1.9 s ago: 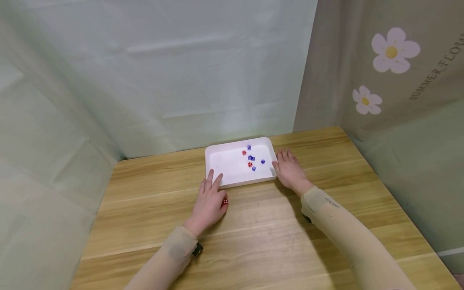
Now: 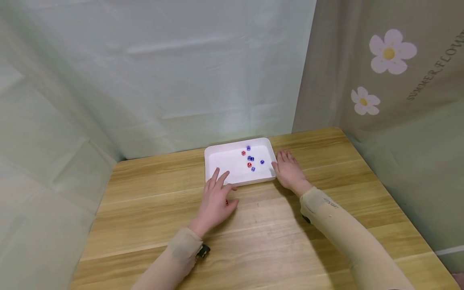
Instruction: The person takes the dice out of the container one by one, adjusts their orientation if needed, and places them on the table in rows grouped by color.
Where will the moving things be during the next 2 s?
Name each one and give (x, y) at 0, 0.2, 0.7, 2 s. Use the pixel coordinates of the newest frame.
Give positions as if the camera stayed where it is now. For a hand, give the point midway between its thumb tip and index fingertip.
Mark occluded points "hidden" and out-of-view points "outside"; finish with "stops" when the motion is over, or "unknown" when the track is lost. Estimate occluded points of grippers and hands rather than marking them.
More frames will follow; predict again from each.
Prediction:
left hand: (229, 197) (232, 196) (237, 192) (240, 169)

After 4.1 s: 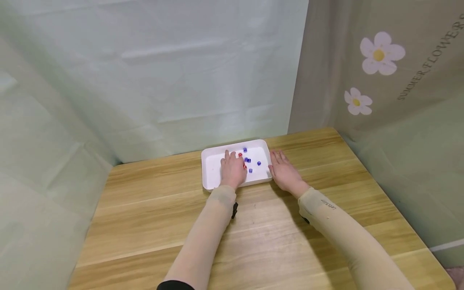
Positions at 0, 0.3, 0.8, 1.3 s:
red die with white pips: (244, 167) (241, 166) (237, 169) (236, 172)
left hand: (236, 168) (233, 169) (230, 171) (228, 176)

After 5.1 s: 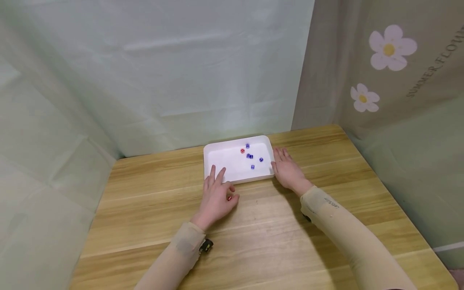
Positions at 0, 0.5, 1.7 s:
left hand: (227, 196) (232, 188) (233, 175)

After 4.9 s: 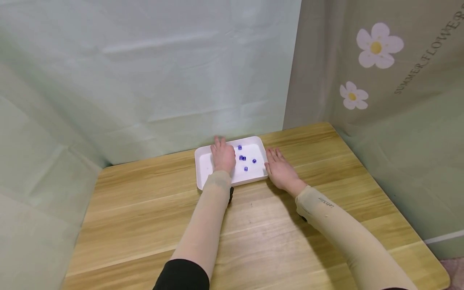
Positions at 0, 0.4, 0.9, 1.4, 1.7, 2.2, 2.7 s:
red die with white pips: (236, 154) (237, 155) (238, 156) (240, 165) (240, 171) (237, 178) (235, 186)
left hand: (225, 156) (223, 157) (230, 158) (233, 167) (232, 174) (230, 181) (228, 190)

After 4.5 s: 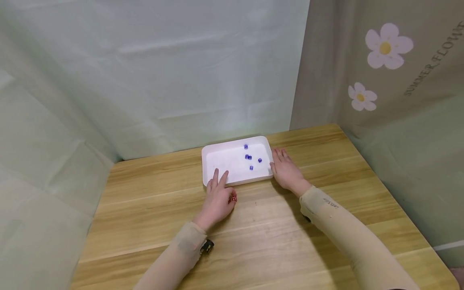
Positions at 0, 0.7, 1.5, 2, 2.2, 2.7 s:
left hand: (227, 201) (227, 201) (229, 199) (236, 192) (237, 189) (237, 168)

